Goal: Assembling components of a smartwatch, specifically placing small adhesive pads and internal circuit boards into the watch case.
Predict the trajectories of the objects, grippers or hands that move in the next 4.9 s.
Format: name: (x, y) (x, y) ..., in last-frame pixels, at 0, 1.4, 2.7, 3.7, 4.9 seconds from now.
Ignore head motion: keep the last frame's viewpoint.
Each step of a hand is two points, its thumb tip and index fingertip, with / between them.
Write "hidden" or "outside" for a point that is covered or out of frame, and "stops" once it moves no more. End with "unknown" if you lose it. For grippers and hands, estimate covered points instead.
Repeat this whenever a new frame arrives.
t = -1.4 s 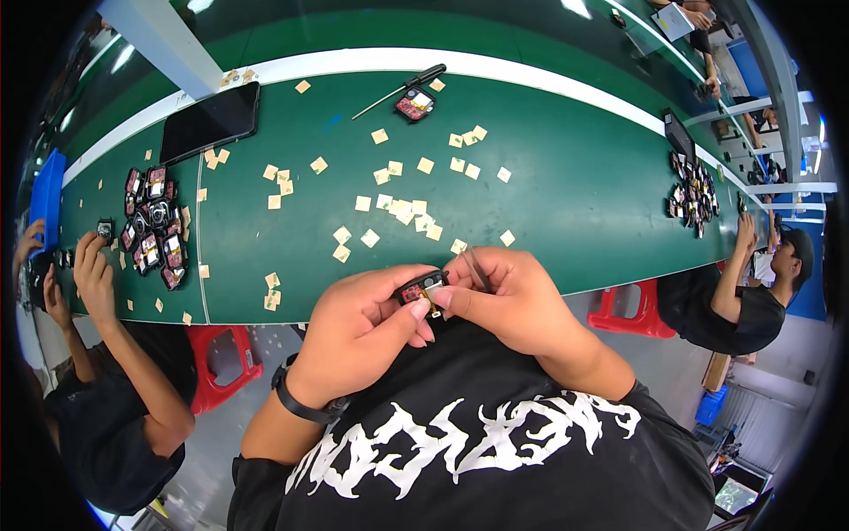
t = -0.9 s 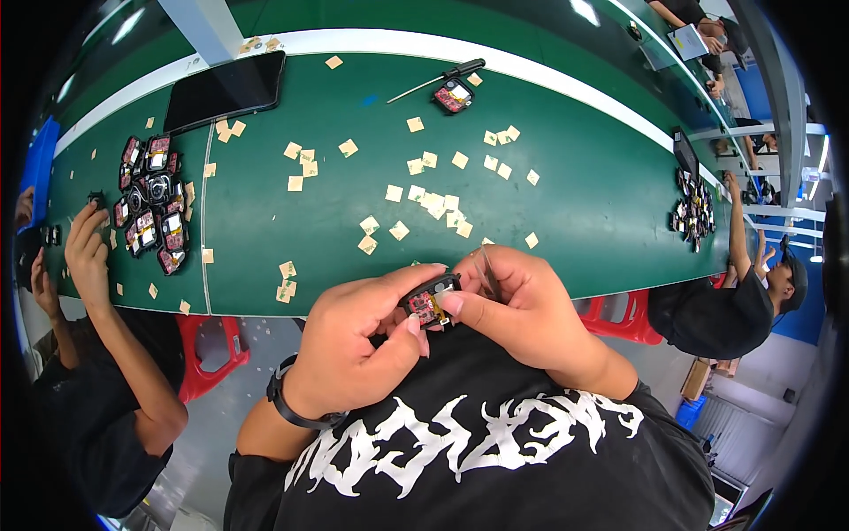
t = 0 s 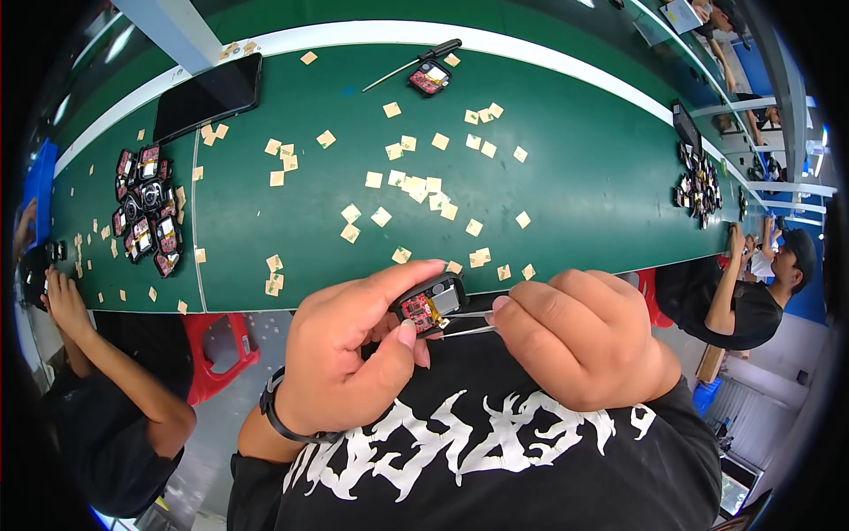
black smartwatch case with red circuit board: (430, 305) (469, 347) (472, 342) (468, 339) (468, 346)
metal tweezers: (483, 321) (504, 367) (507, 361) (506, 360) (503, 368)
left hand: (404, 324)/(431, 266) (443, 361)/(476, 307) (447, 356)/(481, 305) (444, 352)/(475, 301) (440, 357)/(474, 307)
right hand: (521, 325)/(516, 304) (532, 361)/(531, 352) (538, 358)/(535, 342) (533, 355)/(531, 341) (531, 364)/(527, 353)

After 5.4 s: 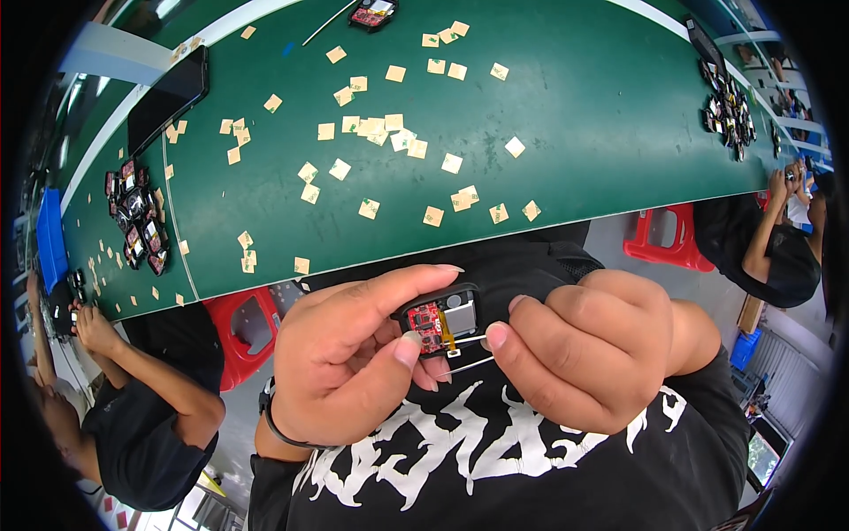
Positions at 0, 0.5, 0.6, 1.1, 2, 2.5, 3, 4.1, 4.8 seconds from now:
black smartwatch case with red circuit board: (440, 320) (439, 314) (439, 312) (441, 316) (447, 327) (446, 327) (448, 335) (445, 328) (451, 335)
metal tweezers: (483, 346) (484, 342) (485, 339) (485, 343) (490, 355) (489, 356) (489, 364) (489, 354) (489, 365)
left hand: (411, 334)/(445, 270) (408, 329)/(441, 264) (409, 330)/(442, 265) (417, 330)/(439, 265) (417, 340)/(448, 276) (421, 339)/(436, 272) (414, 343)/(446, 283) (415, 338)/(443, 279) (417, 346)/(449, 289)
right hand: (524, 336)/(508, 329) (523, 330)/(524, 323) (522, 328)/(526, 322) (525, 330)/(527, 326) (531, 342)/(516, 335) (529, 346)/(517, 338) (528, 351)/(513, 348) (526, 342)/(513, 337) (524, 352)/(512, 350)

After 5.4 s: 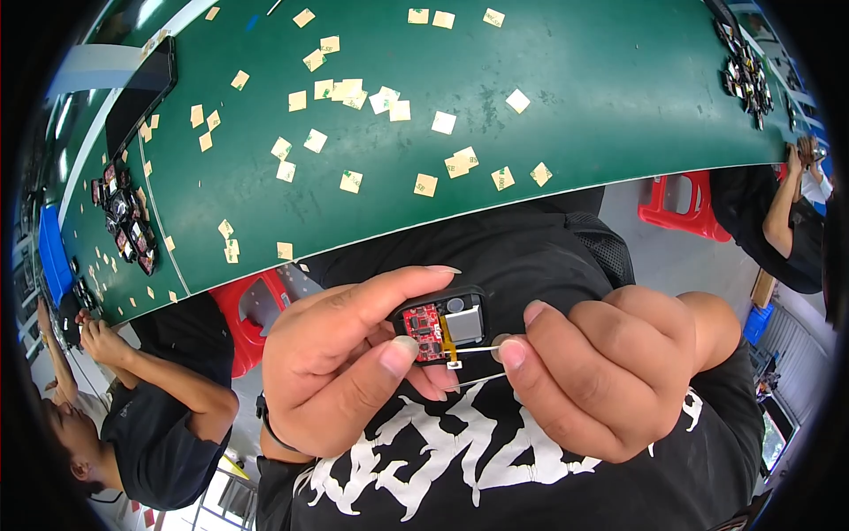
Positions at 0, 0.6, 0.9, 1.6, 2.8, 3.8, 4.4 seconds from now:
left hand: (405, 336)/(435, 269) (410, 341)/(419, 265) (407, 342)/(416, 267) (417, 353)/(424, 275) (415, 337)/(422, 264) (412, 347)/(418, 273) (419, 346)/(426, 277)

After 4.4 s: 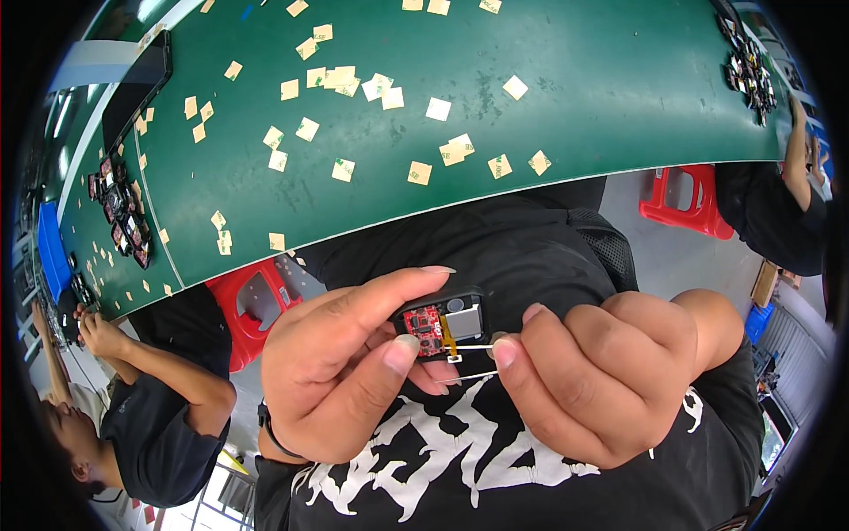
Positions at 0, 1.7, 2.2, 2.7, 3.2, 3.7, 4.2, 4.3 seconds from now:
black smartwatch case with red circuit board: (443, 325) (378, 282) (321, 230) (285, 218) (279, 245) (313, 284) (356, 290) (358, 293)
metal tweezers: (490, 358) (420, 318) (356, 256) (322, 243) (314, 274) (354, 312) (427, 313) (442, 331)
left hand: (410, 339)/(420, 268) (338, 288)/(365, 232) (285, 239)/(324, 193) (249, 222)/(292, 186) (246, 253)/(282, 204) (290, 300)/(301, 232) (350, 315)/(347, 250) (351, 312)/(346, 245)
right hand: (523, 337)/(516, 342) (464, 307)/(438, 299) (406, 246)/(364, 223) (366, 224)/(324, 210) (358, 250)/(317, 243) (410, 281)/(365, 279) (490, 293)/(449, 280) (491, 307)/(455, 293)

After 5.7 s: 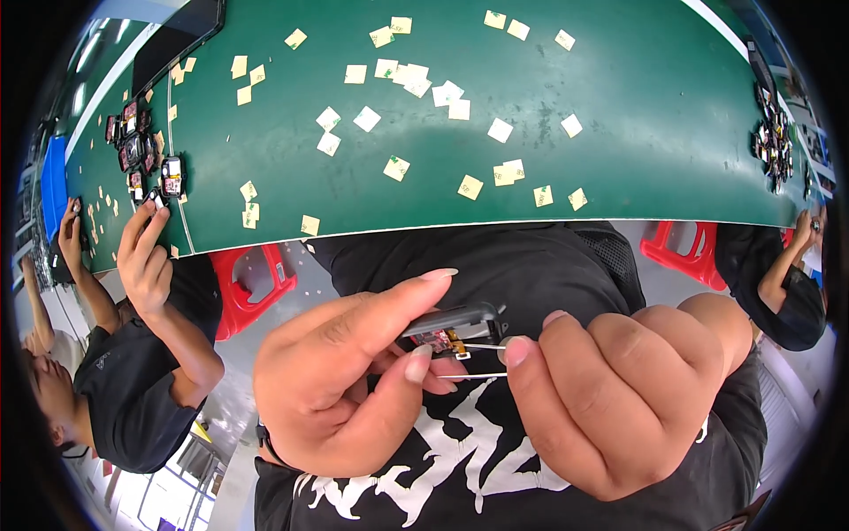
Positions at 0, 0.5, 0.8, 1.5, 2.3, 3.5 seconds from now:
black smartwatch case with red circuit board: (451, 329) (460, 332) (457, 330) (465, 331) (449, 320) (433, 321)
metal tweezers: (497, 360) (502, 361) (505, 358) (504, 357) (504, 363) (466, 348)
left hand: (410, 346)/(436, 265) (417, 350)/(448, 276) (417, 350)/(447, 276) (415, 349)/(450, 283) (399, 345)/(429, 276) (393, 335)/(419, 273)
right hand: (536, 354)/(528, 340) (543, 359)/(526, 344) (547, 351)/(532, 338) (550, 350)/(536, 341) (541, 351)/(534, 346) (530, 338)/(507, 334)

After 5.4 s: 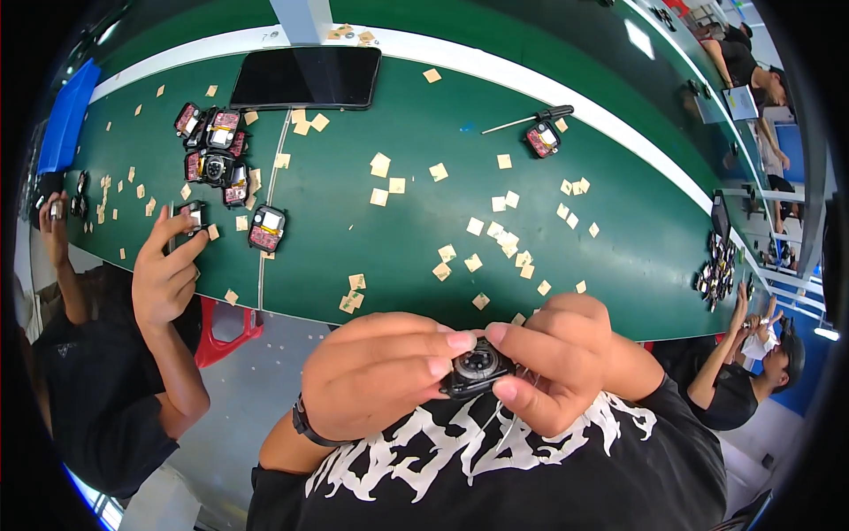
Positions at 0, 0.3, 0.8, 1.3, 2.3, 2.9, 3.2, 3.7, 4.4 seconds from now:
black smartwatch case with red circuit board: (476, 366) (492, 391) (511, 416) (534, 428) (545, 436) (542, 428) (524, 401) (218, 232) (218, 229)
metal tweezers: (515, 422) (515, 436) (521, 450) (532, 456) (537, 459) (533, 454) (518, 429) (557, 164) (531, 293)
black smartwatch case with red circuit board: (541, 139) (541, 139) (541, 139) (541, 139) (541, 139) (541, 139) (541, 139) (541, 139) (513, 306)
left hand: (449, 381)/(450, 361) (459, 414)/(457, 391) (470, 429)/(465, 411) (481, 434)/(480, 415) (489, 441)/(490, 422) (489, 437)/(487, 411) (479, 396)/(479, 371) (202, 242)/(203, 233) (440, 300)/(438, 235)
right hand: (492, 367)/(494, 381) (499, 391)/(505, 402) (506, 406)/(518, 418) (517, 409)/(532, 429) (526, 415)/(542, 431) (522, 413)/(539, 424) (510, 376)/(520, 390) (536, 176)/(561, 143) (516, 316)/(504, 266)

